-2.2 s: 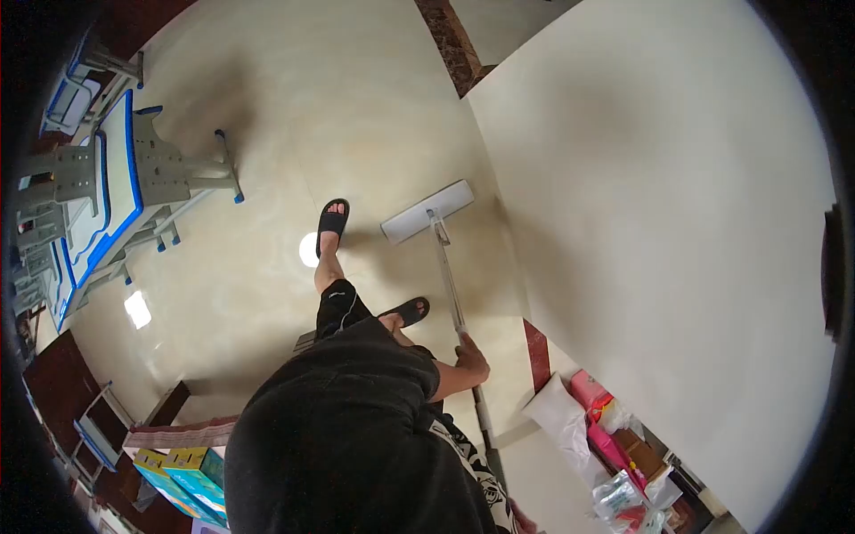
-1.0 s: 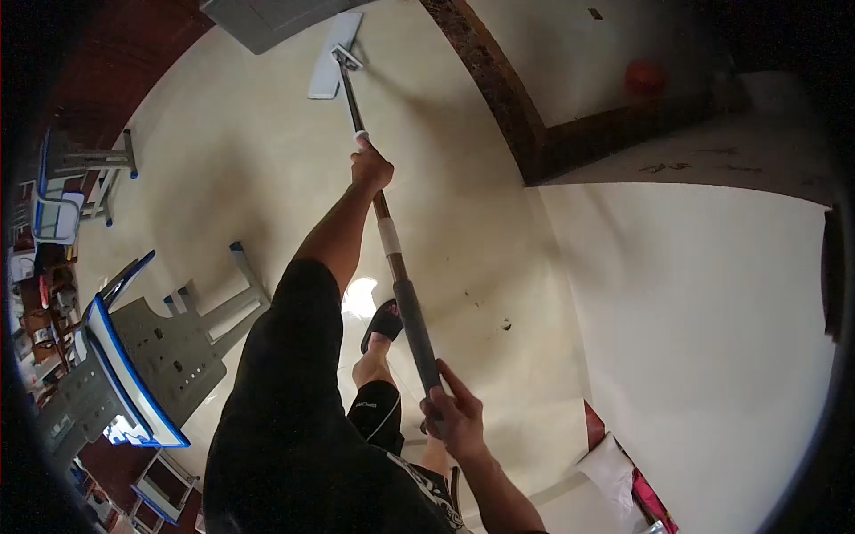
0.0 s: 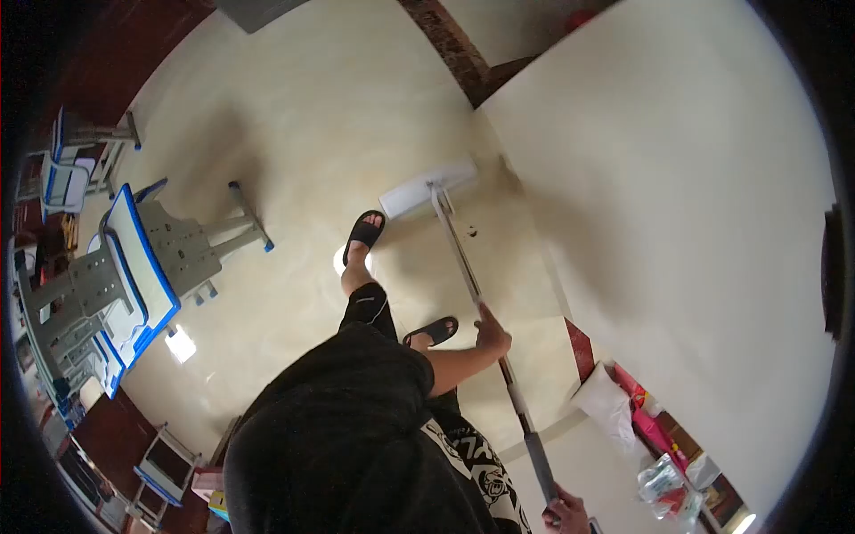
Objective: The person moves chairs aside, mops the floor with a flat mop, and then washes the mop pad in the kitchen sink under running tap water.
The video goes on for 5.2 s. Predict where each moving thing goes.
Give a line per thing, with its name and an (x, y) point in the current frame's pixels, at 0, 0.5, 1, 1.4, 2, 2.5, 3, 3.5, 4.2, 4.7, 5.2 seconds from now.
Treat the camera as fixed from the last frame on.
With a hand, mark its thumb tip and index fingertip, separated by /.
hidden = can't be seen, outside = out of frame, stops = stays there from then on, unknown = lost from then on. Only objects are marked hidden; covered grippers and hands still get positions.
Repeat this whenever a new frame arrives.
flat mop with white head and gray grip: (478, 302) (273, 129) (367, 223) (518, 359) (539, 394) (437, 243) (520, 392) (554, 418) (328, 24) outside hidden
left hand: (498, 331)/(477, 303) (305, 153)/(282, 147) (389, 247)/(355, 230) (510, 376)/(496, 352) (530, 416)/(514, 384) (438, 252)/(407, 232) (500, 402)/(496, 377) (541, 419)/(525, 399) (363, 46)/(357, 44) outside unknown
right hand: (552, 500)/(549, 489) (380, 233)/(377, 220) (476, 377)/(469, 364) (553, 501)/(546, 492) outside (495, 442)/(491, 420) outside/(513, 523) outside unknown

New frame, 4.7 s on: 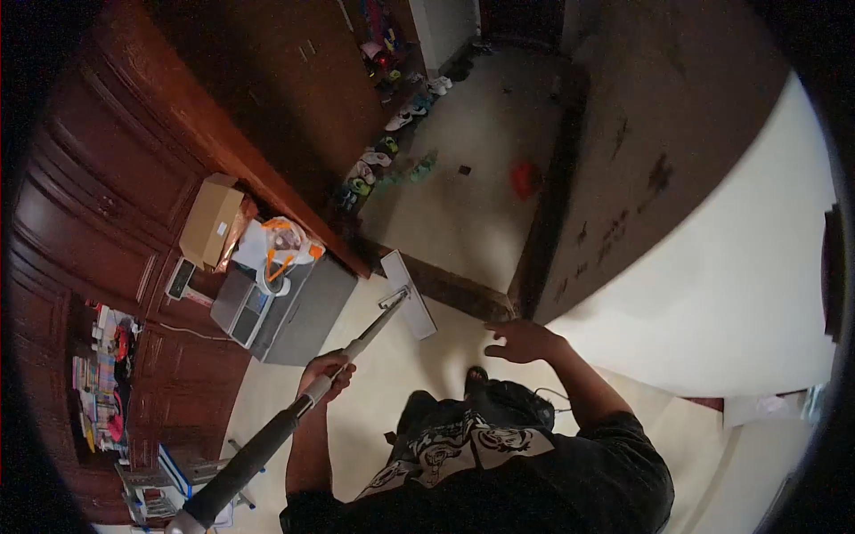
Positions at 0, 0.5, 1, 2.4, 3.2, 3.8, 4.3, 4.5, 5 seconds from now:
flat mop with white head and gray grip: (354, 348) (359, 187) (407, 87) outside outside outside (531, 18) (517, 20) (524, 61)
left hand: (341, 357)/(351, 358) (350, 187)/(349, 190) (407, 77)/(410, 81) (521, 20)/(521, 17) (541, 4)/(539, 3) outside (522, 19)/(520, 22) (518, 18)/(516, 21) (526, 57)/(523, 63)
right hand: (491, 354)/(490, 328) (488, 232)/(493, 224) (530, 210)/(537, 211) outside outside outside outside (433, 34)/(430, 38) (418, 87)/(420, 86)

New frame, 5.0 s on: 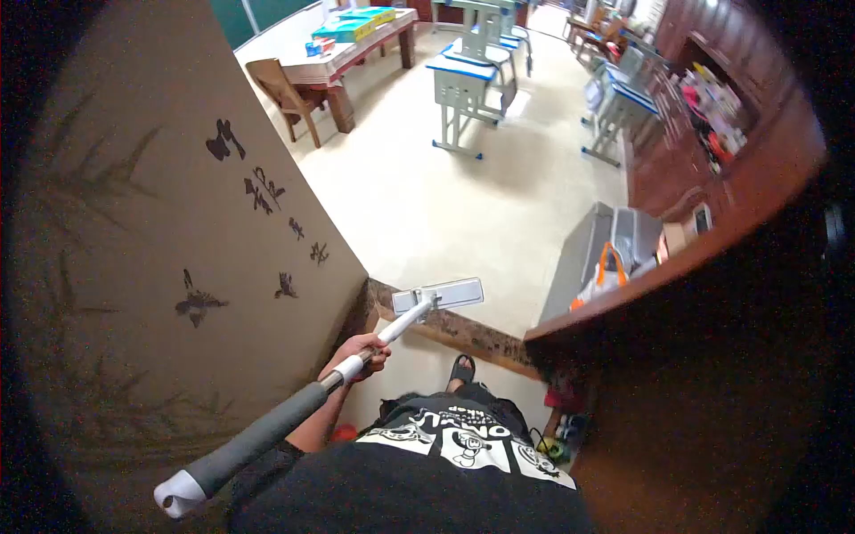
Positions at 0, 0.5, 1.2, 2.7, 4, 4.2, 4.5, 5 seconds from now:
flat mop with white head and gray grip: (383, 336) (361, 177) (314, 117) (218, 102) (158, 164) (149, 182) (130, 220) (110, 231)
left hand: (379, 340)/(386, 342) (365, 174)/(367, 179) (314, 113)/(318, 117) (233, 122)/(232, 124) (174, 174)/(174, 179) (164, 190)/(164, 196) (144, 225)/(144, 230) (123, 235)/(124, 236)
right hand: (537, 447)/(534, 451) (514, 168)/(514, 171) (438, 87)/(439, 90) (213, 67)/(214, 66) (159, 123)/(158, 121) (150, 140)/(148, 138) (131, 181)/(129, 179) (103, 194)/(104, 192)

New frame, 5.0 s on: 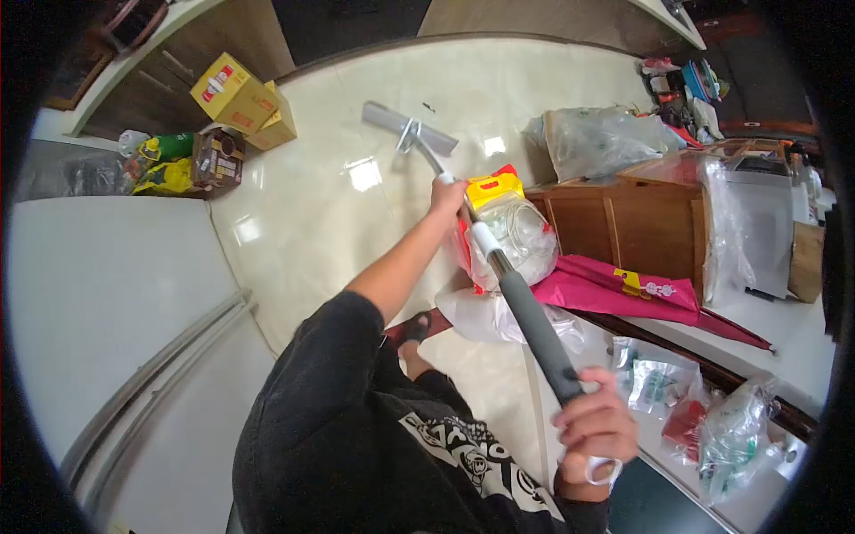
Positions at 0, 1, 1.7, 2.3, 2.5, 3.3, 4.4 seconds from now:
flat mop with white head and gray grip: (446, 179) (434, 77) outside outside outside (620, 8) (626, 3)
left hand: (465, 185)/(461, 183) (441, 121)/(415, 128) (450, 28)/(437, 32) (462, 27)/(446, 28) (520, 33)/(501, 31) (609, 39)/(605, 37) (597, 35)/(593, 32)
right hand: (553, 447)/(570, 443) (669, 66)/(674, 95) unknown

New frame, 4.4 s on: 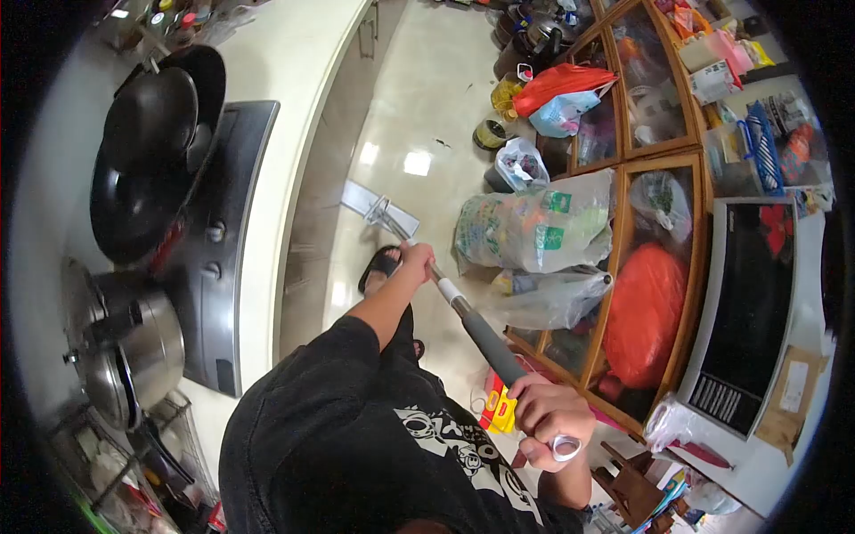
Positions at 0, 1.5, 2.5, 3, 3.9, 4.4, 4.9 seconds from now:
flat mop with white head and gray grip: (409, 244) (502, 113) (505, 23) (511, 17) outside (462, 1) (498, 47)
left hand: (429, 253)/(418, 244) (498, 175)/(486, 170) (502, 75)/(493, 70) (503, 68)/(492, 63) (454, 19)/(441, 12) (462, 31)/(452, 22) (506, 83)/(492, 72)
right hand: (522, 437)/(545, 438) (693, 146)/(695, 168) (597, 13)/(608, 25) (637, 34)/(636, 50) (510, 5)/(510, 7) (513, 21)/(511, 28) (581, 88)/(576, 95)

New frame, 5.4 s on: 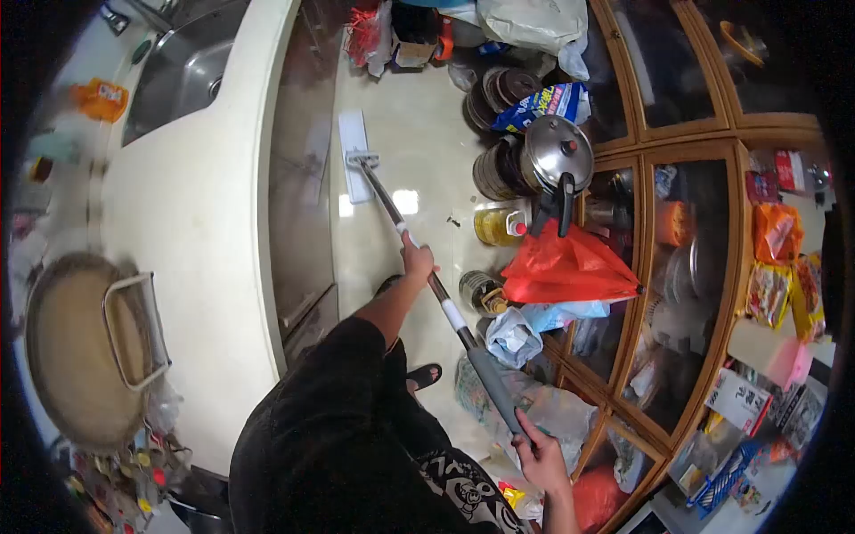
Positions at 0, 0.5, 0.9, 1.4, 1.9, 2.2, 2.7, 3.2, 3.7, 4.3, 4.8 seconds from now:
flat mop with white head and gray grip: (405, 234) (430, 189) (459, 277) (469, 246) (446, 423) (379, 507) (311, 453) (338, 472) (396, 412) (376, 370) (247, 402)
left hand: (426, 247)/(406, 231) (439, 222)/(426, 199) (473, 309)/(463, 284) (471, 250)/(470, 249) (434, 448)/(435, 417) outside (505, 472)/(523, 439) (417, 408)/(415, 348) (476, 340)/(462, 296) (436, 308)/(428, 303) (273, 312)/(266, 244)
right hand: (518, 441)/(520, 414) (508, 413)/(508, 387) (519, 514)/(512, 498) (686, 509)/(675, 466) (539, 339)/(504, 338) (446, 254)/(419, 271) (373, 265)/(343, 283) (430, 317)/(392, 310) (563, 314)/(544, 308) (549, 308)/(533, 304) (461, 43)/(480, 25)

